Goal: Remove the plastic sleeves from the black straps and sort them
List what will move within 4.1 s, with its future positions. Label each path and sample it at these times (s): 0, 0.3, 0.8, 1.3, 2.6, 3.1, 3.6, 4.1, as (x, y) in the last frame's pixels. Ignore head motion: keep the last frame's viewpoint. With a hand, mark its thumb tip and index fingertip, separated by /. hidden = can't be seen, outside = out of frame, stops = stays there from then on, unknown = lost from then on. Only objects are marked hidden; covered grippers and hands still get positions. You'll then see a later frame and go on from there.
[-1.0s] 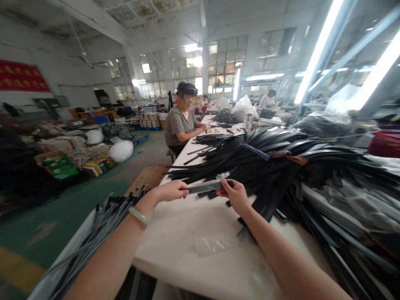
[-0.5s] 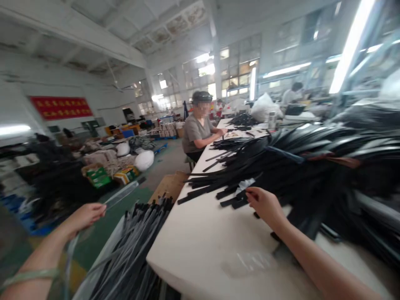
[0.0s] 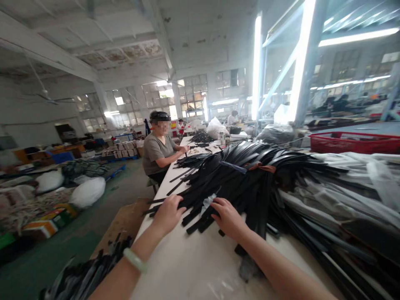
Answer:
clear plastic sleeve: (209, 203) (213, 202) (182, 215) (123, 241) (190, 222) (194, 229) (197, 246) (199, 234)
black strap: hidden hidden hidden hidden hidden hidden (216, 203) (229, 195)
left hand: (184, 208)/(184, 202) (210, 198)/(208, 200) unknown
right hand: (215, 215)/(210, 205) (212, 225)/(206, 212) (213, 222)/(208, 212) (207, 226)/(201, 204) (195, 230)/(203, 234) (194, 235)/(197, 236) (218, 222)/(212, 216) (217, 207)/(217, 211)

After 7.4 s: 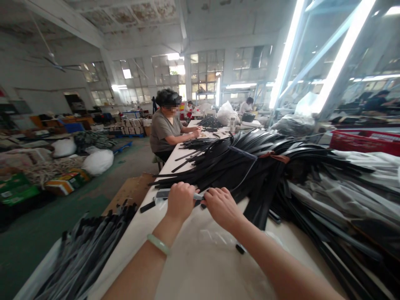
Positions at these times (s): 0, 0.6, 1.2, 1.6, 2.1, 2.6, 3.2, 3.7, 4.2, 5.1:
clear plastic sleeve: (172, 194) (151, 198) (157, 198) (158, 192) (155, 196) (154, 193) (162, 196) (162, 183) outside hidden
black strap: (241, 182) (212, 191) (208, 191) (199, 194) (195, 194) (185, 189) (170, 196) (154, 185) outside hidden
clear plastic sleeve: (219, 238) (219, 238) (219, 238) (219, 238) (219, 238) (219, 238) (219, 238) (224, 228) (228, 221) (210, 197)
left hand: (196, 191)/(192, 196) (186, 191)/(186, 195) (189, 189)/(186, 194) (191, 190)/(190, 196) (195, 188)/(191, 196) (187, 187)/(185, 193) (201, 198)/(201, 199) (162, 183)/(154, 190) outside (215, 197)/(204, 193)
right hand: (204, 200)/(206, 201) (215, 196)/(214, 199) (210, 195)/(211, 195) (207, 199)/(201, 195) (205, 194)/(200, 193) (205, 196)/(206, 198) (204, 201)/(203, 204) (211, 197)/(208, 190) (212, 203)/(211, 197) (213, 188)/(208, 193)

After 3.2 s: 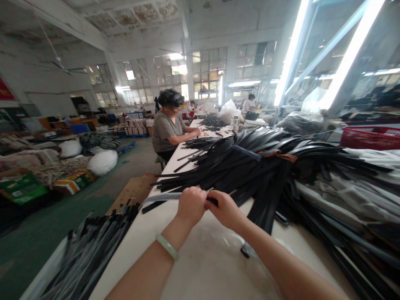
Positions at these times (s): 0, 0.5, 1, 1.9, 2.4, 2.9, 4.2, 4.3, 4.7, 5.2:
clear plastic sleeve: (164, 197) (164, 184) outside hidden hidden hidden hidden hidden hidden hidden
black strap: (172, 197) (156, 185) outside hidden hidden hidden hidden hidden hidden hidden
clear plastic sleeve: (225, 243) (230, 232) (233, 225) (220, 200) (152, 213) (164, 243) (197, 247) (201, 248) (194, 243) (192, 247)
black strap: hidden hidden hidden hidden hidden (239, 178) (246, 172) (243, 172) (245, 177) (238, 182)
left hand: (204, 199)/(204, 200) (164, 183)/(156, 190) outside (218, 198)/(207, 194) unknown
right hand: (207, 202)/(206, 205) (214, 197)/(211, 190) (216, 204)/(215, 198) (217, 188)/(211, 193) (208, 210)/(214, 221) (219, 200)/(211, 189) (221, 194)/(218, 199) (217, 199)/(216, 204) (219, 200)/(224, 204) (218, 199)/(224, 207)

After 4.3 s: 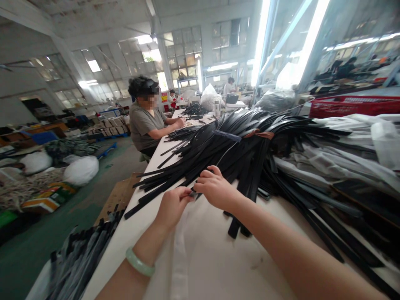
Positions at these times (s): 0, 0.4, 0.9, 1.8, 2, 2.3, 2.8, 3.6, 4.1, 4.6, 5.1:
clear plastic sleeve: (180, 250) (171, 245) (170, 252) (182, 241) (183, 238) (184, 242) (180, 247) (181, 243) (177, 247) (163, 271) outside
black strap: (222, 158) (225, 163) (218, 170) (218, 183) (204, 188) (211, 196) (202, 204) (197, 210) (186, 226) (163, 271) outside
left hand: (193, 198)/(195, 195) (199, 207)/(195, 196) (201, 208)/(198, 216) (206, 207)/(201, 216) (203, 204)/(199, 211) (207, 208)/(205, 218) (205, 204)/(203, 215) (205, 202)/(204, 212) (204, 204)/(201, 214) (204, 220)/(201, 217) outside
right hand: (200, 191)/(199, 196) (202, 191)/(208, 194) (201, 190)/(208, 197) (212, 168)/(220, 179) (193, 183)/(205, 192) (203, 174)/(220, 185) (195, 184)/(209, 193) (203, 175)/(215, 183) (197, 182)/(210, 190) (188, 203)/(200, 208) (182, 230)/(190, 232)

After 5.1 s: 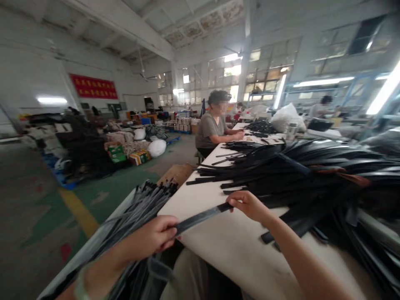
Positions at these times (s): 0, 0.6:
left hand: (182, 228)/(178, 238) (161, 177)/(157, 170)

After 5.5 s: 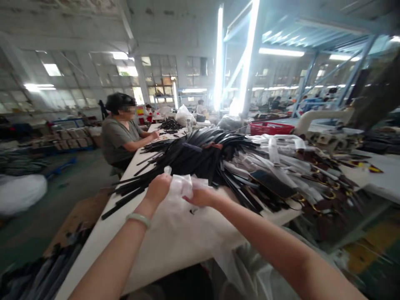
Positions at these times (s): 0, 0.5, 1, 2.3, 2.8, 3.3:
bunch of clear plastic sleeves: (179, 193) (170, 193) (180, 201) (169, 199) (169, 197) (175, 202)
left hand: (168, 182)/(172, 185) (175, 210)/(175, 179) (166, 192)/(171, 196) (165, 189)/(166, 183) (170, 193)/(165, 176) (167, 195)/(170, 195)

